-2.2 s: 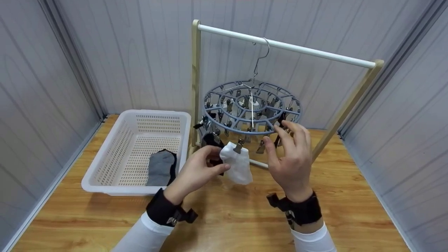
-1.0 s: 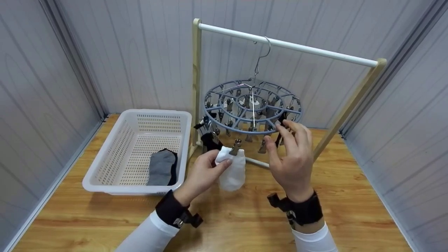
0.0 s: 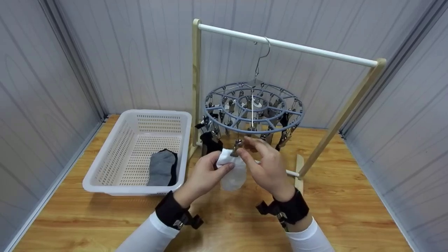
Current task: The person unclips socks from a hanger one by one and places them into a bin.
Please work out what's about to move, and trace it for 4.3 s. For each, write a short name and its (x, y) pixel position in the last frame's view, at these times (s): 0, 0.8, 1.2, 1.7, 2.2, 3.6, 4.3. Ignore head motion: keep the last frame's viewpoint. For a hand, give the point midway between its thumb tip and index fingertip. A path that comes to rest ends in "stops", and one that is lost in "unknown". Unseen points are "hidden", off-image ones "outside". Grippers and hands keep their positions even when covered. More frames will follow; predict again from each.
white sock: (232, 170) (233, 172) (233, 173) (231, 175) (230, 179) (217, 177) (207, 169)
left hand: (230, 161) (230, 164) (230, 164) (229, 165) (228, 168) (218, 165) (206, 157)
right hand: (239, 144) (235, 144) (236, 145) (237, 146) (239, 145) (266, 135) (275, 129)

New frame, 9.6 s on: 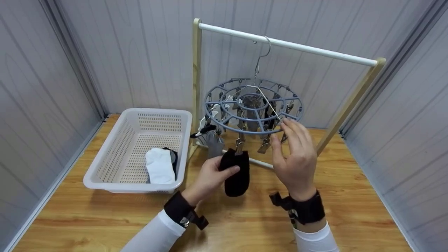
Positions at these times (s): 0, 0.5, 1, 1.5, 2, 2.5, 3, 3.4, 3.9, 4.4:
black sock: (236, 173) (237, 174) (239, 177) (238, 178) (236, 178) (234, 180) (230, 181) (224, 184) (213, 176) (207, 172)
left hand: (236, 166) (238, 169) (240, 172) (239, 173) (237, 172) (236, 173) (233, 176) (228, 179) (217, 172) (210, 167)
right hand: (275, 128) (255, 142) (241, 142) (238, 143) (238, 146) (239, 146) (240, 145) stops

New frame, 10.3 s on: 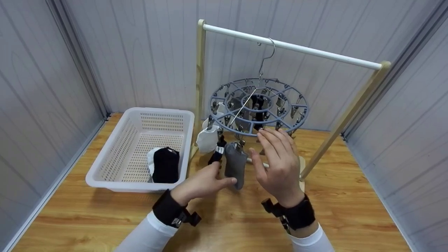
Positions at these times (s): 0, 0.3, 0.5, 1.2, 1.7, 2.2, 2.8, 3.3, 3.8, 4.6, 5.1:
gray sock: (235, 165) (238, 166) (239, 169) (241, 175) (242, 177) (242, 180) (242, 182) (240, 183) (238, 182) (236, 184) (233, 184)
left hand: (226, 171) (229, 164) (233, 165) (240, 174) (239, 175) (240, 175) (240, 178) (238, 178) (237, 178) (236, 180) (233, 179)
right hand: (253, 140) (255, 139) (256, 139) (257, 139) (260, 141) (248, 147) (241, 146) (241, 149) (241, 149) (243, 149) (245, 147)

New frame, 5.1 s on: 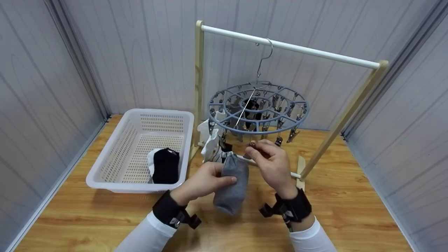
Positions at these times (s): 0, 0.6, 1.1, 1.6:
gray sock: (231, 184) (230, 182) (227, 180) (220, 176)
left hand: (232, 179) (230, 176) (229, 172) (221, 167)
right hand: (244, 148) (246, 145) (250, 142) (250, 140)

